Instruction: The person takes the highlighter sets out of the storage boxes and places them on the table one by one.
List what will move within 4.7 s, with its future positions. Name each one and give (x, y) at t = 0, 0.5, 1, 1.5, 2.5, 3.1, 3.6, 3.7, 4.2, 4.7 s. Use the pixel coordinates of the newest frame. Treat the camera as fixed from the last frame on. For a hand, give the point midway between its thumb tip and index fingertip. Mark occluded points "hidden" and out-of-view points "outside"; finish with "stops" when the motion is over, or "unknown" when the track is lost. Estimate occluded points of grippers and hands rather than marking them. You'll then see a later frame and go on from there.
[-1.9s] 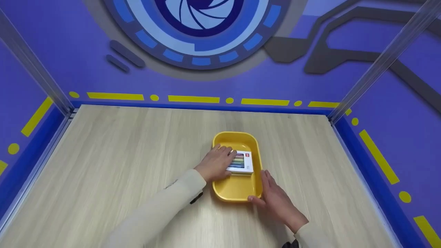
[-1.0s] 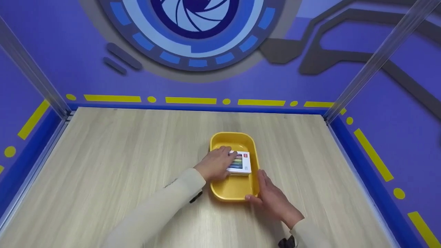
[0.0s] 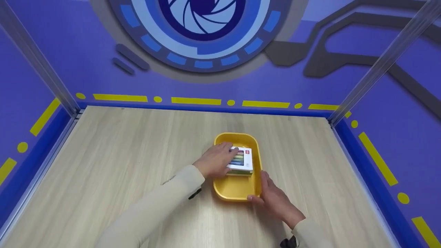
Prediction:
white highlighter box: (235, 158) (235, 152) (231, 148) (228, 145) (224, 143) (220, 142) (217, 142) (216, 142) (213, 141) (210, 141)
left hand: (238, 162) (237, 157) (233, 152) (231, 150) (227, 147) (223, 146) (220, 145) (220, 145) (217, 144) (214, 144)

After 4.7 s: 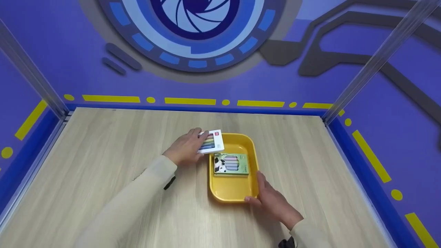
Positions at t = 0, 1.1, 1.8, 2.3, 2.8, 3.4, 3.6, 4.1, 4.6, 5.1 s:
white highlighter box: (205, 142) (194, 140) (187, 140) (187, 143) (188, 145) stops
left hand: (209, 145) (198, 143) (192, 143) (191, 145) (191, 146) (192, 147) stops

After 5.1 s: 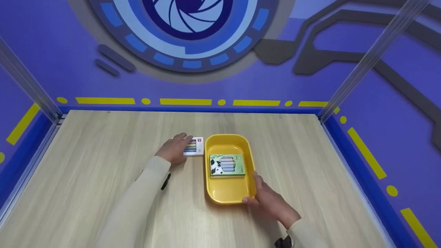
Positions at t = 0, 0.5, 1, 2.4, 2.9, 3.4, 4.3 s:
left hand: (191, 149) (195, 151) (203, 149) (227, 162) (230, 165) stops

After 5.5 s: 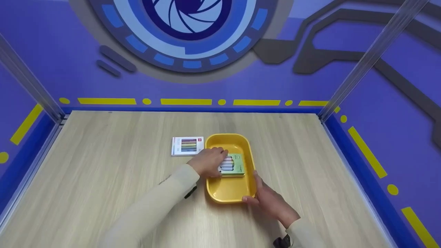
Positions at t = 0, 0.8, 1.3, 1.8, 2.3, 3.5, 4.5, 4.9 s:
green cow-print highlighter box: (227, 164) (226, 162) (226, 163) (226, 163) (226, 163) (223, 161) (220, 160) (218, 160)

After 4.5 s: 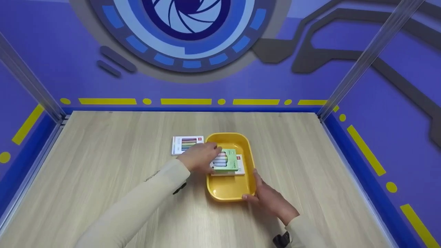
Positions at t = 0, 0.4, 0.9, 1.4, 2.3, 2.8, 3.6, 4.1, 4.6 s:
green cow-print highlighter box: (220, 159) (218, 159) (216, 159) (214, 159) (208, 157) (205, 158) (197, 159) (192, 159) (188, 157)
left hand: (221, 164) (220, 163) (218, 163) (216, 163) (211, 161) (207, 161) (201, 162) (196, 161) (192, 159)

